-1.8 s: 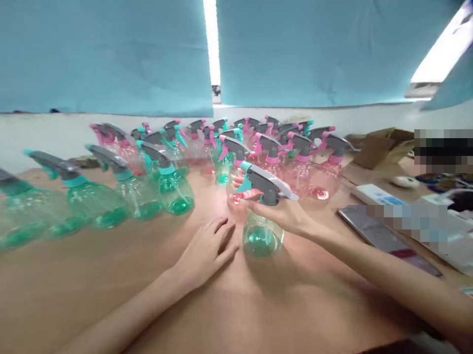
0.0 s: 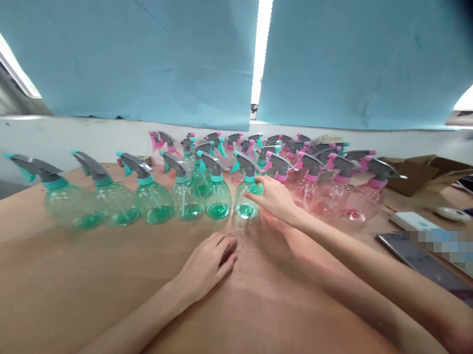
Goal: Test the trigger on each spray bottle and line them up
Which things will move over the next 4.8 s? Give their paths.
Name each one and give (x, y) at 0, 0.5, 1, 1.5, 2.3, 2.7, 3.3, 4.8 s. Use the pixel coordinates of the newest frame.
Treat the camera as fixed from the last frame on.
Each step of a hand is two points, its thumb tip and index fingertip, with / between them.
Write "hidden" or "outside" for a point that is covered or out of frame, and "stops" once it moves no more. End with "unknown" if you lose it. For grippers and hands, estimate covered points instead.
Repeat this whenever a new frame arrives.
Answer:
pink spray bottle: (277, 190) (277, 190) (279, 190) (302, 225) (326, 246) (310, 237) (319, 229) (314, 228)
left hand: (235, 255)/(241, 246) (236, 252)/(241, 242) (247, 252)/(253, 244) (300, 257)/(283, 214) (333, 294)/(318, 228) (299, 275)/(289, 234) (286, 265)/(280, 237) (282, 259)/(279, 237)
right hand: (245, 193)/(252, 180) (288, 193)/(291, 189) (272, 189)/(284, 176) (299, 230)/(306, 207) (310, 227)/(302, 211) (303, 219)/(297, 206) (308, 215)/(305, 206) (298, 218)/(287, 202)

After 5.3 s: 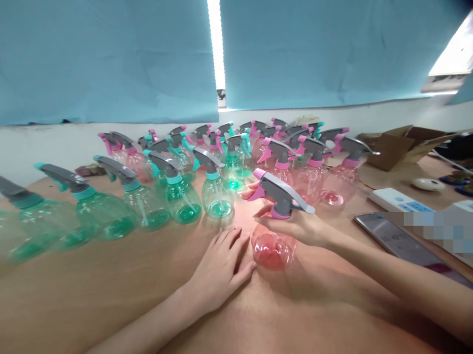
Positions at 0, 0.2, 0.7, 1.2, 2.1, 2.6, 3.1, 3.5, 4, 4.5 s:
right hand: (259, 219)/(245, 195) (264, 220)/(250, 205) (264, 222)/(250, 202) (262, 222)/(249, 210) (259, 215)/(249, 211) (259, 215)/(246, 193) (266, 218)/(250, 201) (273, 219)/(269, 213) (260, 213)/(247, 187) (260, 214)/(248, 194)

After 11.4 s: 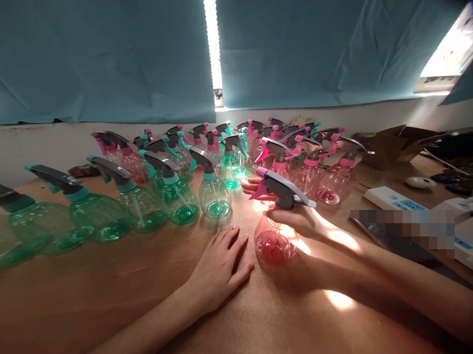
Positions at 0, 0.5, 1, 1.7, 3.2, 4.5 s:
pink spray bottle: hidden hidden (277, 228) (257, 204) (246, 187) (246, 187)
pink spray bottle: (279, 171) (279, 171) (279, 171) (279, 171) (276, 180) (309, 250)
left hand: (251, 264)/(249, 238) (251, 264)/(250, 238) (251, 264)/(250, 239) (251, 264)/(250, 239) (249, 261)/(248, 237) (317, 291)/(299, 243)

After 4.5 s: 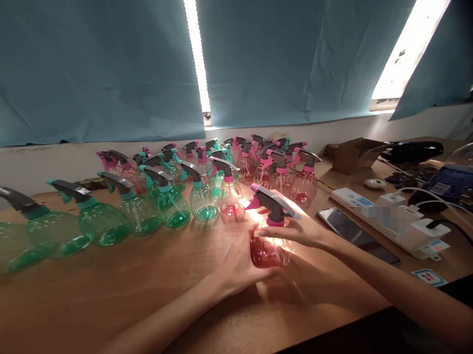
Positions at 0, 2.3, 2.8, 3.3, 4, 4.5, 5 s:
pink spray bottle: (271, 236) hidden (251, 221) stops
left hand: (281, 270)/(269, 235) (237, 263)/(238, 236) unknown

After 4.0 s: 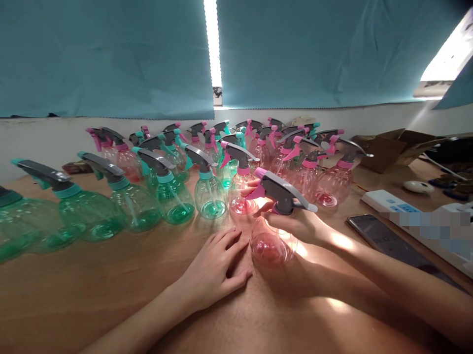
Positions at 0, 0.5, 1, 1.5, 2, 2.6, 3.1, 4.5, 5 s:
right hand: (269, 237)/(260, 235) (269, 235)/(263, 239) (270, 245)/(260, 232) (273, 242)/(262, 229) (269, 236)/(261, 231) (272, 232)/(265, 238) (268, 235)/(267, 243) (271, 243)/(262, 234) unknown

